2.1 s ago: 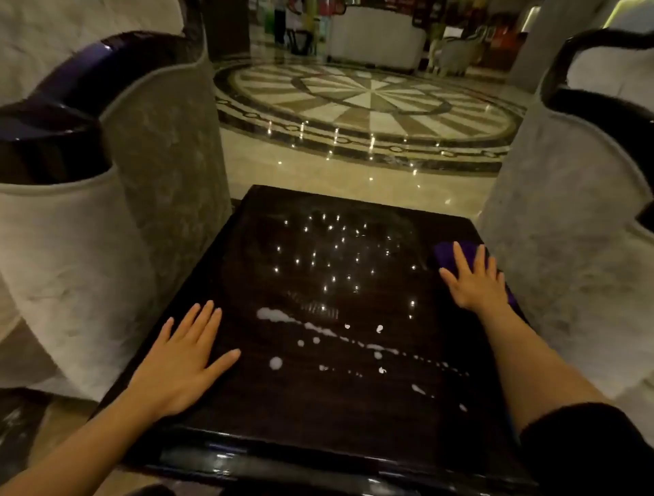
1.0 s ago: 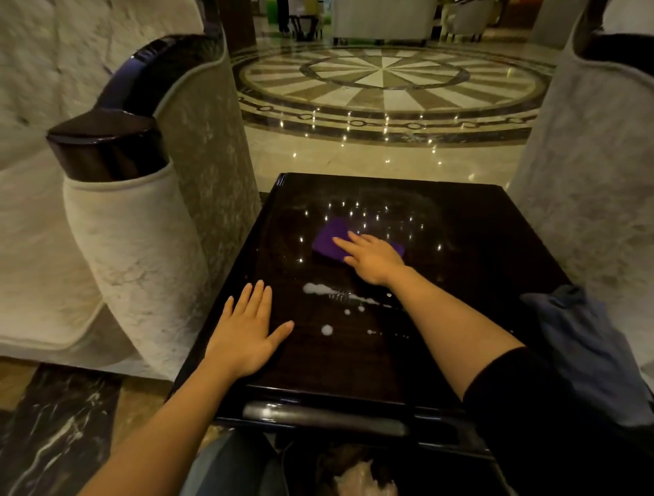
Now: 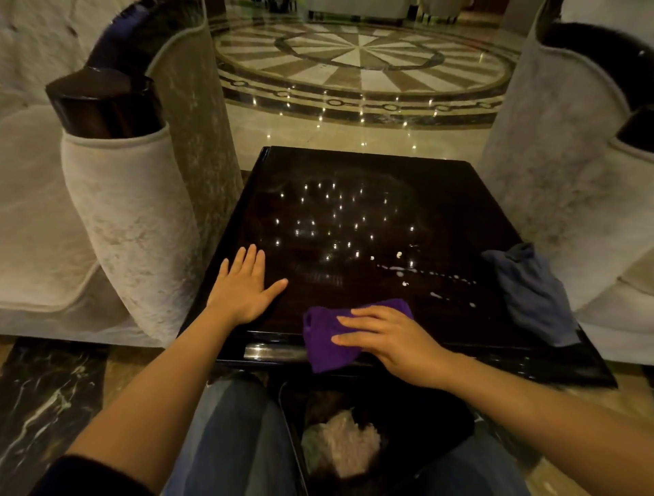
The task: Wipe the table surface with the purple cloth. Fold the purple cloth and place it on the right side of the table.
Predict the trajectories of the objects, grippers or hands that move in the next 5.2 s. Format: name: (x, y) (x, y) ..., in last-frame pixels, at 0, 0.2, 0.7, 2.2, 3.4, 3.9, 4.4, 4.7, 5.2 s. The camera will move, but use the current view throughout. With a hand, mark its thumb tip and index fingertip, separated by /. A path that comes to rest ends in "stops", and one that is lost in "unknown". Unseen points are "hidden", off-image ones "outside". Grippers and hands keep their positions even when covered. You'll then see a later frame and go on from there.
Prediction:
purple cloth: (349, 331) (369, 363) (476, 250) (375, 338) (390, 363) (394, 366) (397, 391) (396, 395) (415, 271)
left hand: (282, 279)/(258, 247) (282, 279)/(258, 246) (282, 278)/(257, 246) (282, 280)/(258, 248) (370, 344)/(377, 338) (371, 349)/(358, 347) (374, 368)/(364, 371) (371, 373)/(359, 374) (386, 238)/(375, 229)
right hand: (361, 347)/(336, 338) (384, 372)/(357, 363) (485, 251)/(489, 240) (369, 333)/(349, 316) (409, 363)/(408, 340) (436, 355)/(430, 348) (446, 379)/(438, 376) (445, 382)/(439, 378) (460, 240)/(464, 227)

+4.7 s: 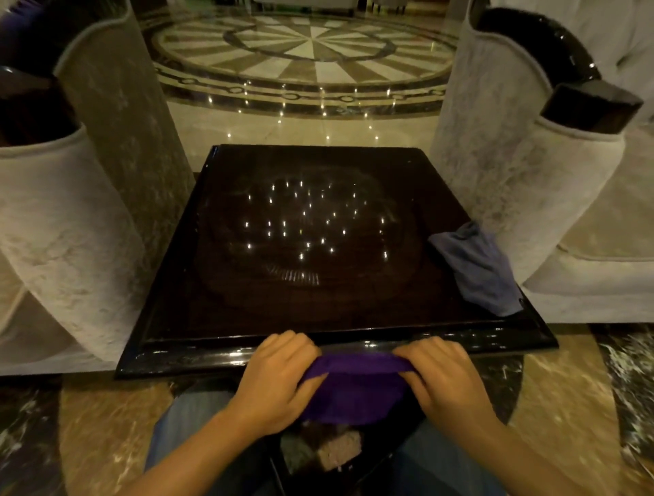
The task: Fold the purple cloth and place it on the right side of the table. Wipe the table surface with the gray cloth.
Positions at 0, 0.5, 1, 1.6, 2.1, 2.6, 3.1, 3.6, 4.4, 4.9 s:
purple cloth: (355, 386) (360, 260) (330, 278) (321, 271) (338, 233) (425, 180) (427, 189) stops
gray cloth: (478, 267) (478, 267) (478, 267) (478, 267) (478, 267) (478, 267) (478, 267) (472, 261) (342, 228) (280, 240)
left hand: (327, 367)/(317, 369) (326, 230)/(316, 222) (298, 297)/(299, 287) (277, 244)/(276, 217) (272, 240)/(270, 217) (271, 239)/(265, 215) (271, 238)/(271, 217) (265, 254)/(257, 225) (237, 272)/(232, 246) (236, 272)/(231, 248)
right hand: (399, 366)/(395, 362) (401, 225)/(404, 212) (363, 296)/(359, 284) (326, 293)/(306, 258) (345, 250)/(338, 225) (415, 191)/(423, 184) (443, 210)/(452, 188) (442, 263)/(459, 234) (323, 227)/(329, 205) (269, 249)/(257, 232)

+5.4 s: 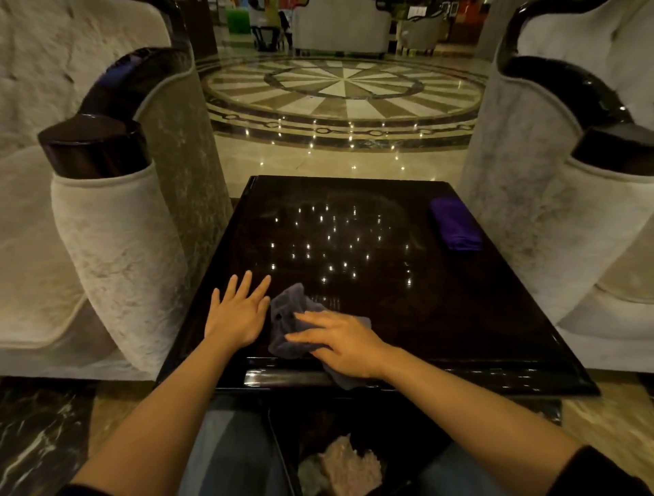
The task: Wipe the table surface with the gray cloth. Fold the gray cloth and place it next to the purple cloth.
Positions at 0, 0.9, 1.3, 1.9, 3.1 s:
gray cloth: (317, 333) (456, 284) (385, 292) (327, 381) (417, 321)
left hand: (266, 296)/(265, 271) (266, 295)/(265, 271) (265, 296)/(265, 272) (266, 296)/(265, 271) (381, 313)/(398, 288)
right hand: (308, 343)/(286, 329) (433, 274)/(440, 255) (361, 293)/(358, 264) (325, 380)/(296, 362) (426, 347)/(415, 302)

